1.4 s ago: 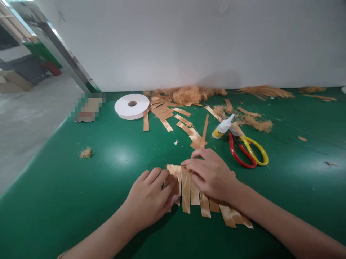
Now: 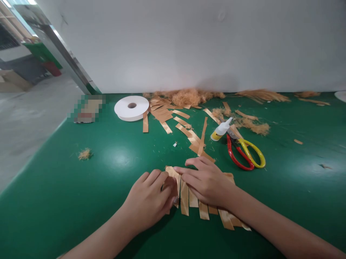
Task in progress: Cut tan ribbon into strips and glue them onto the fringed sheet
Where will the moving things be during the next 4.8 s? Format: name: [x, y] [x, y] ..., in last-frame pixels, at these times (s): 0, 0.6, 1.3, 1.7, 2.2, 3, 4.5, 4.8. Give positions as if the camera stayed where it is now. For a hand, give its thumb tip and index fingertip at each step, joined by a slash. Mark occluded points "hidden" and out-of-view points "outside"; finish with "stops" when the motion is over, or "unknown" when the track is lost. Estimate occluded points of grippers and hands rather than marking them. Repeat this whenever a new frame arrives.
white glue bottle with yellow label: [221, 129] [221, 129] [221, 129] [221, 129] [221, 129] [221, 129] hidden [226, 136]

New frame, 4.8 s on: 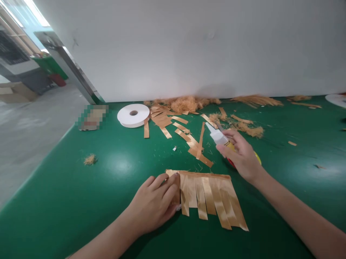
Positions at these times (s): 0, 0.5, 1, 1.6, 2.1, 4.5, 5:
white glue bottle with yellow label: [221, 140] [207, 156] [196, 158] [194, 159] [195, 160] hidden [222, 131]
left hand: [177, 201]/[175, 191] [177, 198]/[179, 184] stops
right hand: [217, 144]/[218, 137] [201, 159]/[203, 158] [188, 163]/[199, 165] [186, 164]/[198, 167] [186, 164]/[201, 169] unknown

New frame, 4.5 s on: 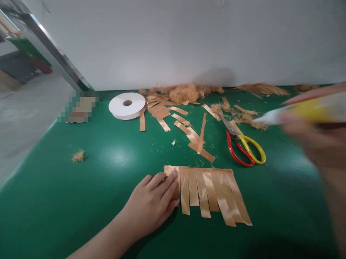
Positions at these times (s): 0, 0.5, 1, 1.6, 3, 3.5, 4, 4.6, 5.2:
white glue bottle with yellow label: hidden [230, 124] [220, 132] [218, 131] [245, 143] [213, 137] [198, 152] [196, 154] [196, 155]

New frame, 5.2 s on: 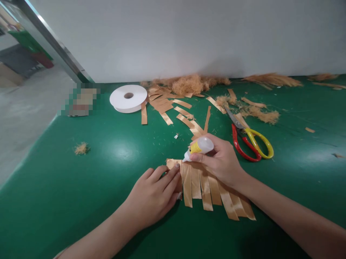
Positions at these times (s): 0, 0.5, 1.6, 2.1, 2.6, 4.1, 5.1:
white glue bottle with yellow label: [199, 148] [199, 150] [206, 150] [218, 152] [260, 134] [232, 119] [232, 119]
short tan ribbon strip: [184, 112] [184, 112] [184, 112] [184, 112] [184, 112] [184, 112] [203, 124]
left hand: [179, 191]/[181, 174] [178, 191]/[181, 175] [178, 191]/[181, 175] [178, 190]/[181, 175] [177, 190]/[181, 175] [176, 194]/[183, 183] [169, 187]/[178, 186]
right hand: [188, 155]/[194, 150] [187, 156]/[194, 152] [192, 156]/[202, 154] [203, 160]/[213, 157] [242, 141]/[248, 134] [203, 130]/[199, 128] [197, 128]/[195, 114]

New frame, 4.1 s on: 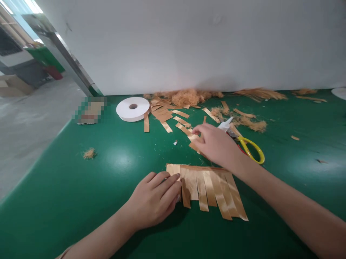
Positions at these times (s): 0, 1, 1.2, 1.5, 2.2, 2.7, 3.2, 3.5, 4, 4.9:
short tan ribbon strip: [182, 122] [199, 132] [197, 132] [194, 136] [193, 181] [185, 185] [184, 182] stops
left hand: [175, 194]/[181, 184] [169, 186]/[177, 185] [176, 174]/[179, 171] [191, 154]/[197, 158] [190, 205]/[201, 200] [182, 197]/[182, 196] [182, 197]/[182, 189] [182, 195]/[181, 190] [182, 197]/[180, 192] [182, 197]/[179, 192]
right hand: [199, 137]/[195, 136] [193, 136]/[191, 124] [190, 138]/[189, 123] [189, 145]/[186, 126] [191, 165]/[188, 163] [184, 167]/[185, 168] [182, 165]/[179, 163] [183, 164]/[177, 161] [182, 168]/[177, 162] [181, 165]/[175, 160]

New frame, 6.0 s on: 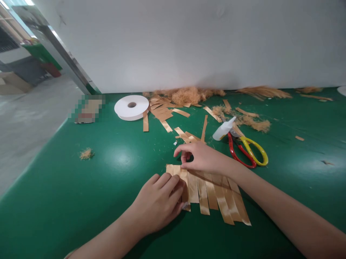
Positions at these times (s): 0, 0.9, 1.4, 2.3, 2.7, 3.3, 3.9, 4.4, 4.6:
left hand: [183, 199]/[182, 188] [184, 199]/[185, 183] [185, 199]/[186, 177] [186, 197]/[186, 177] [186, 193]/[186, 174] stops
right hand: [183, 165]/[176, 160] [198, 181]/[192, 183] [207, 174]/[205, 183] [206, 171]/[203, 182] [200, 175]/[193, 179] [200, 175]/[192, 178] [199, 176]/[191, 176] stops

